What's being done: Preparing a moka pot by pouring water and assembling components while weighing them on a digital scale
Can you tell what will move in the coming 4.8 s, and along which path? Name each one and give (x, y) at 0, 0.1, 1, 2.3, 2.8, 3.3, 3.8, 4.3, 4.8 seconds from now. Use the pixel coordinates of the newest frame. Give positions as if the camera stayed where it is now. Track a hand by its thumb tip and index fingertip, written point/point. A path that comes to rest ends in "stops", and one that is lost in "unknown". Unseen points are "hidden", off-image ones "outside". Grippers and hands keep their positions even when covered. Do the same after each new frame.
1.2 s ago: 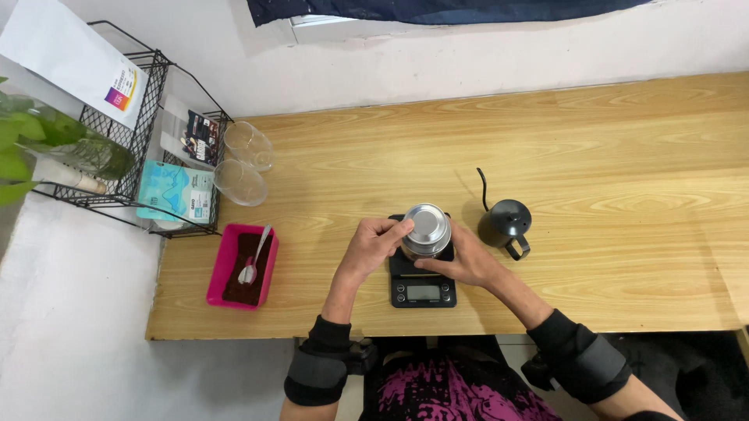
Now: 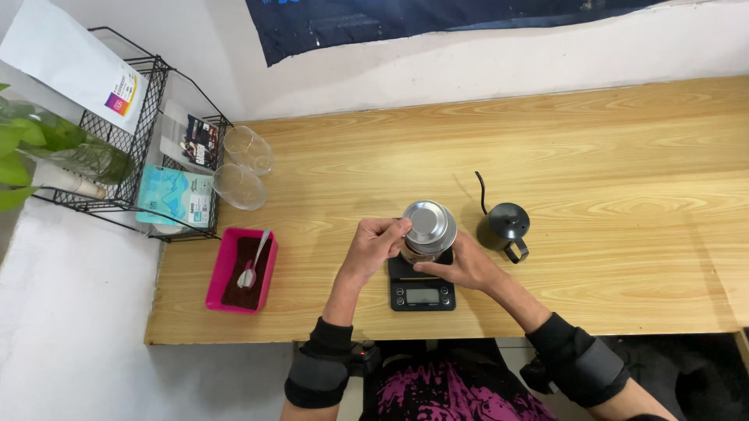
round silver metal lid: (426, 221) (426, 221) (426, 225) (427, 225) (428, 224) (429, 225) (429, 223) (369, 204) (362, 228)
left hand: (406, 223)/(406, 243) (405, 222)/(401, 245) (410, 225)/(400, 249) (414, 225)/(404, 246) (407, 221)/(390, 201) (442, 253)/(427, 200) (443, 251)/(427, 199) (346, 198)/(371, 190) (360, 219)/(357, 216)
right hand: (417, 270)/(417, 238) (417, 270)/(416, 241) (417, 269)/(419, 230) (420, 270)/(425, 223) (429, 274)/(438, 208) (438, 274)/(446, 205) stops

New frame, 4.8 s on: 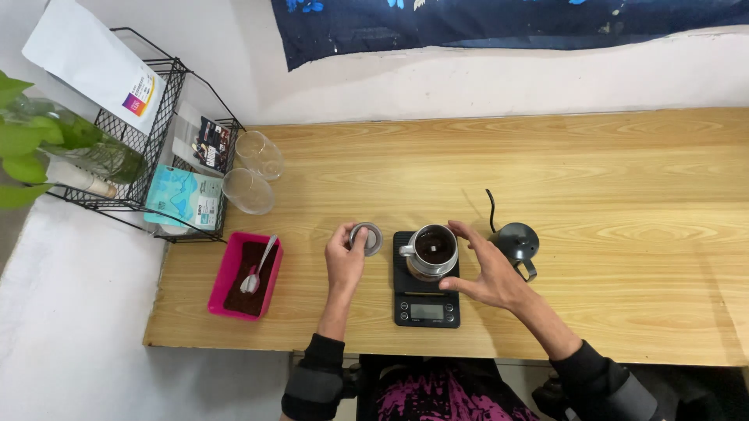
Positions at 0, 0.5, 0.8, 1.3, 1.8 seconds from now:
round silver metal lid: (365, 239) (367, 252) stops
left hand: (363, 229)/(361, 226) (362, 242)/(361, 240) (364, 245)/(360, 239) (366, 248)/(357, 236) (376, 229)/(364, 212)
right hand: (439, 288)/(452, 221) (445, 281)/(459, 219) (467, 260)/(467, 220) (488, 244)/(491, 237) (507, 247)/(523, 228)

